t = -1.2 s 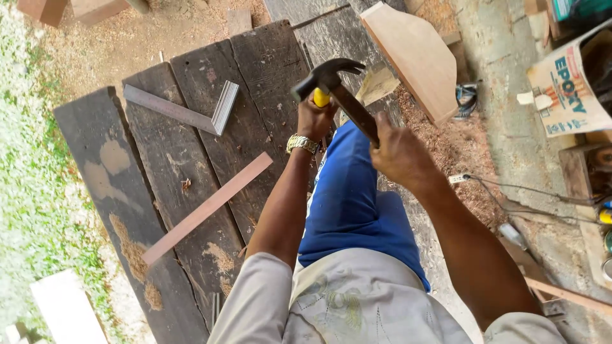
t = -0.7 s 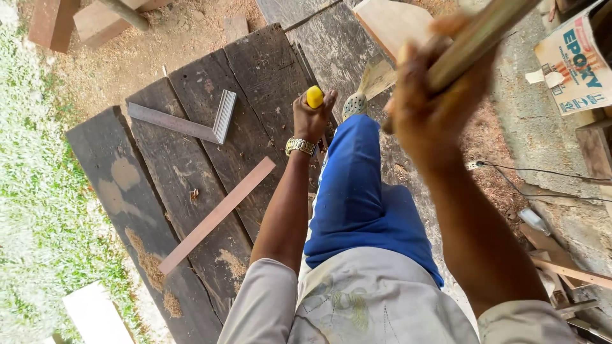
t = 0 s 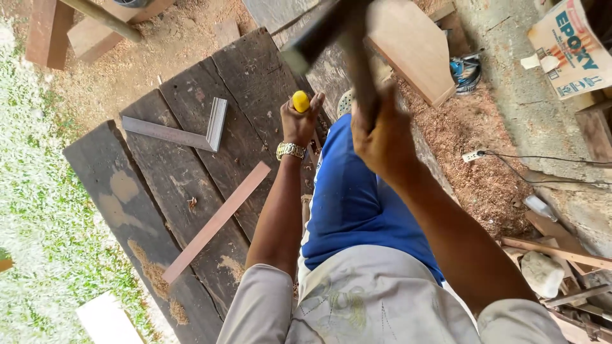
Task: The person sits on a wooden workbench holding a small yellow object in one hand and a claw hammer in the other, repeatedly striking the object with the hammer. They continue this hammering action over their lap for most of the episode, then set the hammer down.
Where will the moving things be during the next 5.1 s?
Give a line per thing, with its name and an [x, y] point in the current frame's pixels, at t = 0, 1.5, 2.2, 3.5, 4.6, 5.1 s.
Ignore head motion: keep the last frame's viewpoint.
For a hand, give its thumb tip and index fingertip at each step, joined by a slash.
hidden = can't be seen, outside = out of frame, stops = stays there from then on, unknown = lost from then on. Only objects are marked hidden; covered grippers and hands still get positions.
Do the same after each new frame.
claw hammer with wooden handle: [358, 65] [425, 193] [442, 198] [428, 178] [398, 162] [350, 155]
yellow-handled chisel: [301, 102] [289, 182] [298, 145] [315, 136] [313, 138] [311, 140]
left hand: [322, 95]/[312, 107] [309, 180]/[317, 159] [323, 140]/[313, 148] [338, 129]/[324, 137] [335, 132]/[320, 137] [332, 137]/[323, 131]
right hand: [363, 104]/[380, 88] [409, 215]/[417, 210] [419, 205]/[430, 213] [374, 173]/[387, 166] [364, 178]/[374, 166] [354, 182]/[363, 165]

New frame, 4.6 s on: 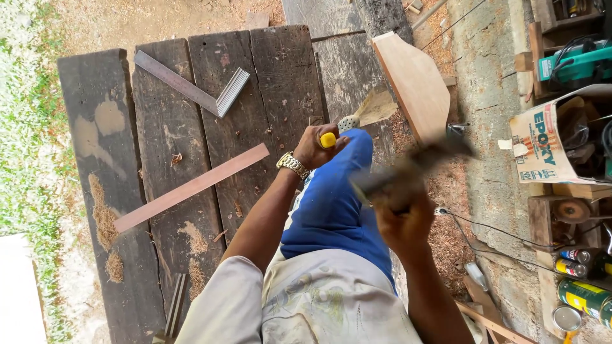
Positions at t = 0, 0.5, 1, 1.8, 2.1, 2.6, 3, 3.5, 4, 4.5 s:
claw hammer with wooden handle: [405, 183] [361, 165] [354, 171] [366, 255] [349, 225] [357, 223] [362, 227] stops
yellow-handled chisel: [327, 140] [324, 141] [321, 142] [324, 198] [323, 195] [324, 164] [324, 162] [325, 166] stops
left hand: [350, 141]/[334, 142] [345, 145]/[339, 137] [335, 153]/[329, 149] [333, 198]/[339, 189] [330, 196]/[339, 189] [333, 195]/[341, 185] [332, 191]/[328, 183] [341, 204]/[341, 198] [348, 207]/[348, 204] [349, 211]/[354, 206]
right hand: [370, 189]/[383, 180] [357, 190]/[369, 177] [351, 192]/[364, 184] [349, 240]/[365, 245] [358, 230]/[368, 230] [362, 233]/[374, 229] [364, 236]/[377, 231] [366, 232]/[377, 230] [363, 228]/[374, 227] [357, 226]/[369, 225]

